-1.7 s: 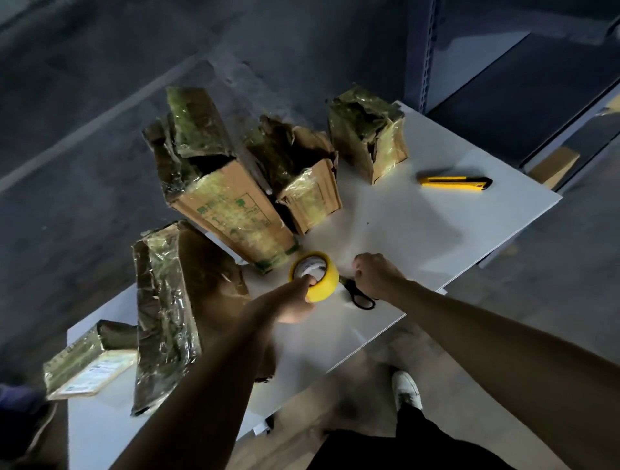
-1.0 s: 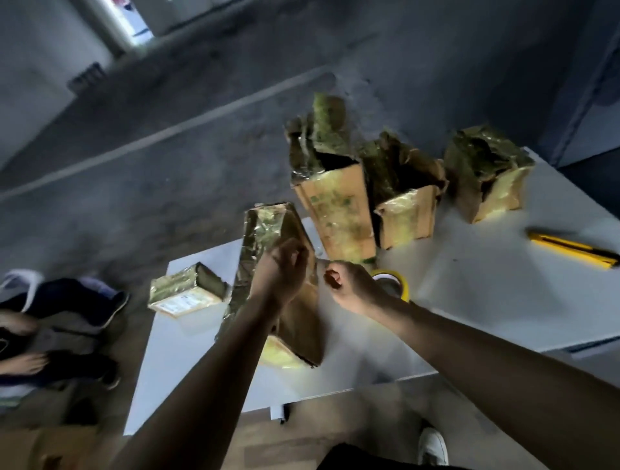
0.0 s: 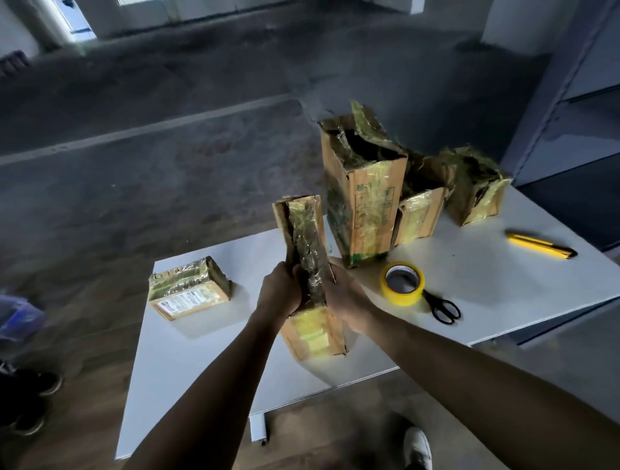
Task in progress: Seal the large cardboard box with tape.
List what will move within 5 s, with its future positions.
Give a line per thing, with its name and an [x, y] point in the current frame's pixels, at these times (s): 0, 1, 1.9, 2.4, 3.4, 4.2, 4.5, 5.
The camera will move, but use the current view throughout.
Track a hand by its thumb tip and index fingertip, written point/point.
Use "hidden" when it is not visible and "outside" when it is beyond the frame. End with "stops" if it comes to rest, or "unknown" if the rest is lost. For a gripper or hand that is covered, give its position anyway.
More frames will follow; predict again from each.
yellow tape roll: [402, 283] [402, 283] [402, 283] [396, 285] [426, 235] [359, 236] [321, 245] [295, 248]
long narrow cardboard box: [308, 281] [298, 293] [304, 289] [304, 288] [306, 296] stops
left hand: [295, 263]/[290, 274] [262, 268]/[262, 272] [316, 234]/[310, 223] [372, 232]/[370, 231] [431, 220]/[417, 209] [348, 210]/[348, 220] [294, 221]/[297, 229] [254, 224]/[252, 226]
right hand: [325, 262]/[316, 265] [336, 256]/[344, 244] [391, 243]/[388, 243] [393, 282]/[394, 279] [441, 239]/[443, 231] [371, 234]/[363, 228] [324, 246]/[317, 230] [282, 241]/[283, 241]

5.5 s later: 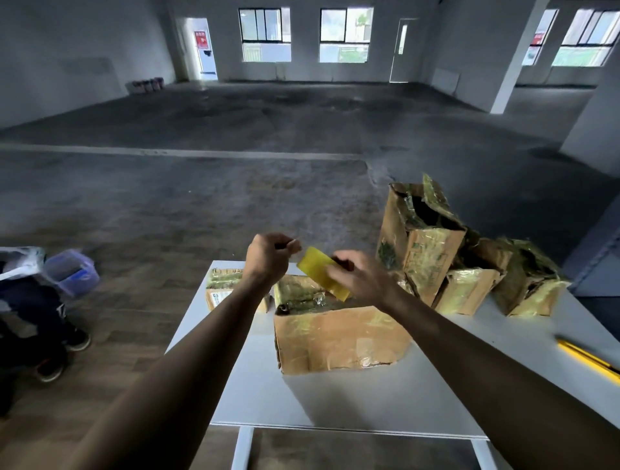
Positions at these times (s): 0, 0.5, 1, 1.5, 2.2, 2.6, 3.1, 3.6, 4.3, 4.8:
yellow tape roll: [325, 273] [326, 276] [323, 278] [326, 278] [337, 277] [337, 274] [368, 273] [369, 272] [365, 276] [381, 277]
long narrow cardboard box: [339, 329] [339, 329] [339, 329] [341, 326] [345, 325] [349, 325] [353, 322] [352, 322] [352, 322] [333, 322]
left hand: [299, 241]/[298, 249] [237, 277]/[240, 285] [254, 304]/[256, 313] [275, 304]/[275, 314] [308, 263]/[298, 277] [315, 262]/[297, 281] [319, 267]/[308, 273] [337, 313]/[315, 289] [347, 310]/[331, 302] [319, 310]/[309, 302]
right hand: [322, 266]/[331, 279] [309, 256]/[346, 265] [307, 259]/[338, 265] [311, 259]/[334, 272] [328, 256]/[334, 271] [333, 248]/[356, 272] [347, 250]/[375, 265] [367, 243]/[383, 262] [357, 250]/[378, 276] [366, 249]/[388, 270]

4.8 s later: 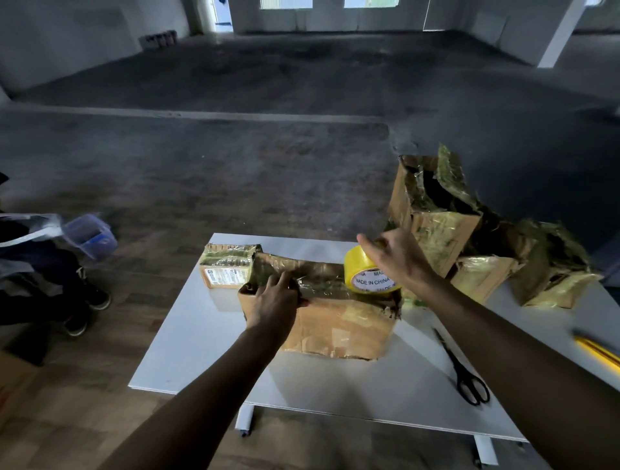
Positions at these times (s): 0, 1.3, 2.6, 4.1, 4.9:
yellow tape roll: [372, 270] [363, 267] [425, 274] [446, 306] [425, 315]
long narrow cardboard box: [323, 310] [325, 303] [329, 303] [349, 299] [385, 294]
left hand: [307, 297]/[298, 287] [353, 299]/[340, 282] [402, 311]/[361, 277] [389, 307]/[380, 298] [406, 280]/[389, 261]
right hand: [360, 235]/[383, 261] [376, 232]/[371, 259] [431, 230]/[428, 247] [443, 279]/[464, 308] [424, 295]/[449, 319]

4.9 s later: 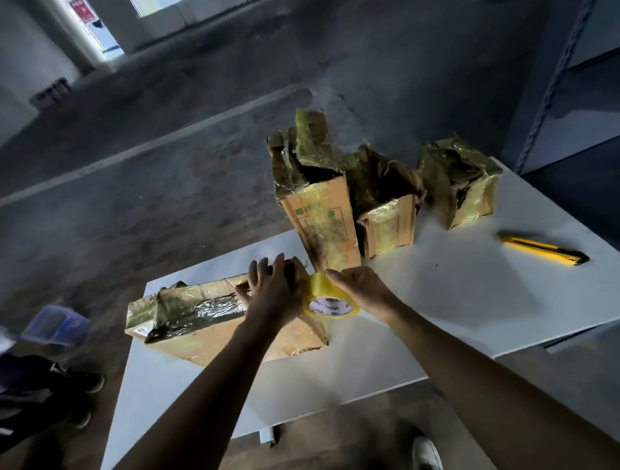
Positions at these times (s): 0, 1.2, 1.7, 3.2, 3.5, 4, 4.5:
yellow tape roll: [331, 295] [333, 306] [280, 251] [253, 261] [248, 265] [308, 256] [307, 250]
long narrow cardboard box: [237, 315] [239, 321] [235, 317] [243, 330] [249, 325] [248, 325] [243, 323]
left hand: [301, 269]/[284, 254] [284, 255]/[274, 263] [190, 238]/[205, 249] [210, 253]/[208, 272] [237, 267]/[237, 263] [243, 252]/[244, 221] [280, 249]/[277, 249]
right hand: [325, 274]/[355, 288] [313, 295]/[342, 304] [269, 212]/[282, 229] [217, 214]/[253, 239] [241, 220]/[258, 253] [288, 206]/[295, 232] [300, 201]/[302, 218]

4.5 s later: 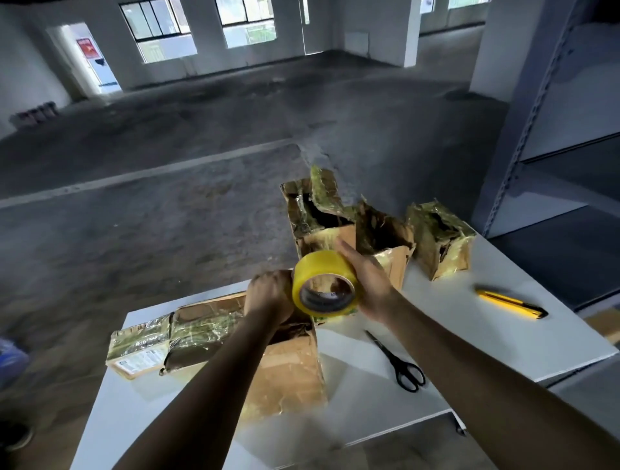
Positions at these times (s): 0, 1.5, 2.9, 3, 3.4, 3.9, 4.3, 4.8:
yellow tape roll: [325, 285] [306, 312] [190, 348] [192, 346] [241, 336] [247, 343] [294, 330] [301, 326]
long narrow cardboard box: [252, 354] [244, 362] [267, 386] [270, 385] [273, 379] [278, 384] [283, 377] [276, 378]
left hand: [294, 283]/[289, 284] [255, 272]/[252, 288] [193, 328]/[199, 351] [198, 334]/[200, 350] [194, 325]/[197, 337] [231, 337]/[231, 327] [230, 316]/[231, 327] [263, 317]/[263, 316]
right hand: [328, 241]/[320, 256] [308, 281]/[301, 291] [171, 315]/[191, 328] [172, 315]/[197, 327] [215, 295]/[235, 315] [250, 300]/[256, 317] [264, 287]/[293, 300] [288, 273]/[302, 298]

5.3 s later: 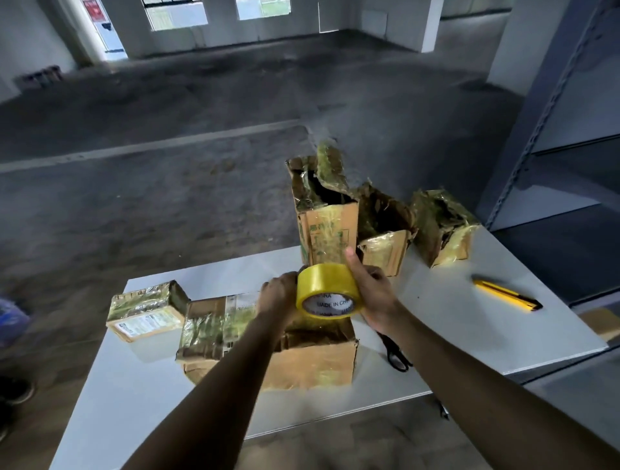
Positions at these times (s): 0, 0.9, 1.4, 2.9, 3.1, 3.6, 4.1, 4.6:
yellow tape roll: [328, 292] [390, 323] [368, 328] hidden [351, 252] [289, 270] [270, 271] [276, 272]
long narrow cardboard box: [271, 344] [261, 342] [252, 345] [278, 321] [287, 316] [283, 333] [291, 333] [288, 329]
left hand: [300, 286]/[296, 283] [304, 272]/[293, 297] [360, 292]/[343, 293] [284, 238]/[283, 245] [260, 237]/[261, 245] [254, 273]/[247, 271] [235, 264]/[232, 282] [279, 227]/[276, 238]
right hand: [341, 250]/[329, 269] [363, 299]/[400, 307] [358, 295]/[373, 320] unknown

